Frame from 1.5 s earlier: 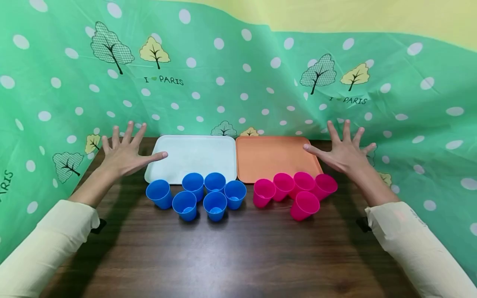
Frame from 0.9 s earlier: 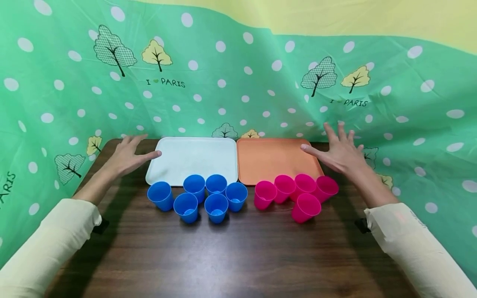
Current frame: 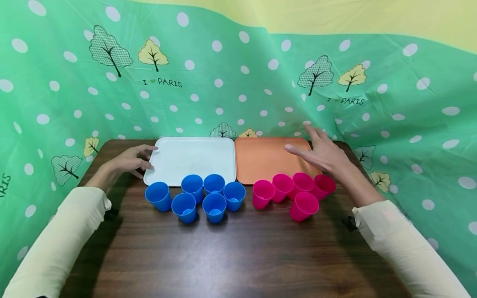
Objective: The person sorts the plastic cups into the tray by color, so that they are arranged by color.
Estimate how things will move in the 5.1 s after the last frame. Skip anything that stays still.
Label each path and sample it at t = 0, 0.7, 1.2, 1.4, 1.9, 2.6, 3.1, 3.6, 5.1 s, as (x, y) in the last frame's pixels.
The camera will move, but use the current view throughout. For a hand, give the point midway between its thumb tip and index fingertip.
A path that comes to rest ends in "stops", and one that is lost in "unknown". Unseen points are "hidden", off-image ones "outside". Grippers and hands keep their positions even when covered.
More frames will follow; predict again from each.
blue plastic cup: (235, 196) (235, 196) (235, 196) (235, 196) (235, 196) (234, 195) (234, 192) (236, 181) (226, 151)
right hand: (305, 133) (283, 141) (262, 161) (255, 170) (241, 190) (238, 195) (240, 191) (243, 178) (233, 146)

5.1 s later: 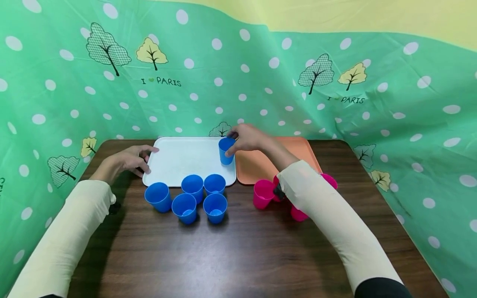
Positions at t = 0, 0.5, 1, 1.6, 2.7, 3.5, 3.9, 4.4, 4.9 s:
blue plastic cup: (227, 151) (220, 142) (218, 140) (219, 139) (215, 132) stops
right hand: (233, 145) (226, 138) (224, 135) (225, 133) (230, 133) (224, 156) (222, 173) (221, 184) (221, 185)

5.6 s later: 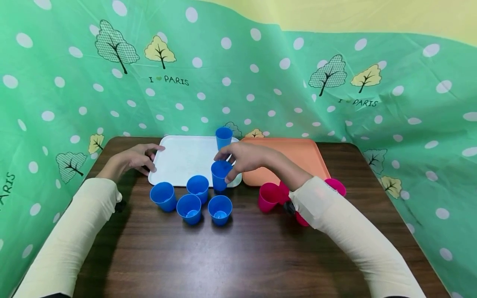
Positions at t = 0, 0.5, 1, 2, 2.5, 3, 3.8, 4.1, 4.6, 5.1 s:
blue plastic cup: (221, 175) (215, 161) (209, 145) (200, 139) (198, 140) (198, 138) stops
right hand: (227, 171) (221, 156) (214, 140) (206, 134) (204, 135) (204, 133) (206, 130) (208, 130) (207, 131) (205, 139)

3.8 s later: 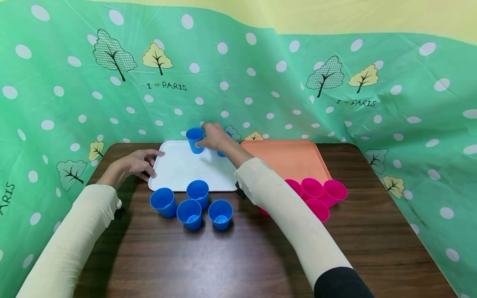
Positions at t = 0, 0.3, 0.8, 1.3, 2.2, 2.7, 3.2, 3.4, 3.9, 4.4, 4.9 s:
right hand: (205, 134) (207, 134) (206, 135) (203, 143) (202, 173) (205, 186) (202, 191) (202, 192) (201, 192) (202, 187) (202, 180)

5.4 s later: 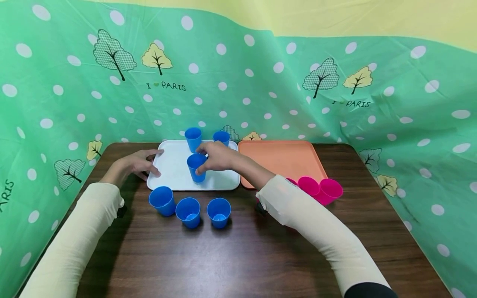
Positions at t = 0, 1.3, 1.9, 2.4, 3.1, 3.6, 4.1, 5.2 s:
blue plastic cup: (197, 168) (194, 155) stops
right hand: (202, 163) (200, 148) (199, 147) (201, 146) (201, 153) (204, 164) (210, 174) (215, 204)

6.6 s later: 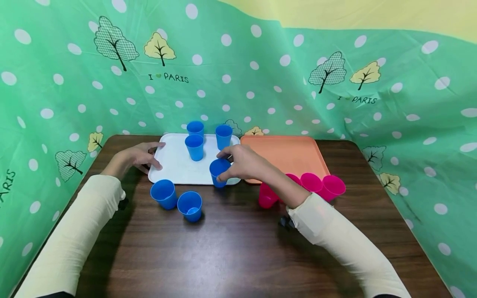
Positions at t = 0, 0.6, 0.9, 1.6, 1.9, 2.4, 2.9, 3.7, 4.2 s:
blue plastic cup: (219, 173) (221, 160) (221, 157) (222, 153) stops
right hand: (224, 170) (226, 156) (226, 152) (226, 146) (226, 147) (228, 145) (224, 146) (209, 166) (196, 190)

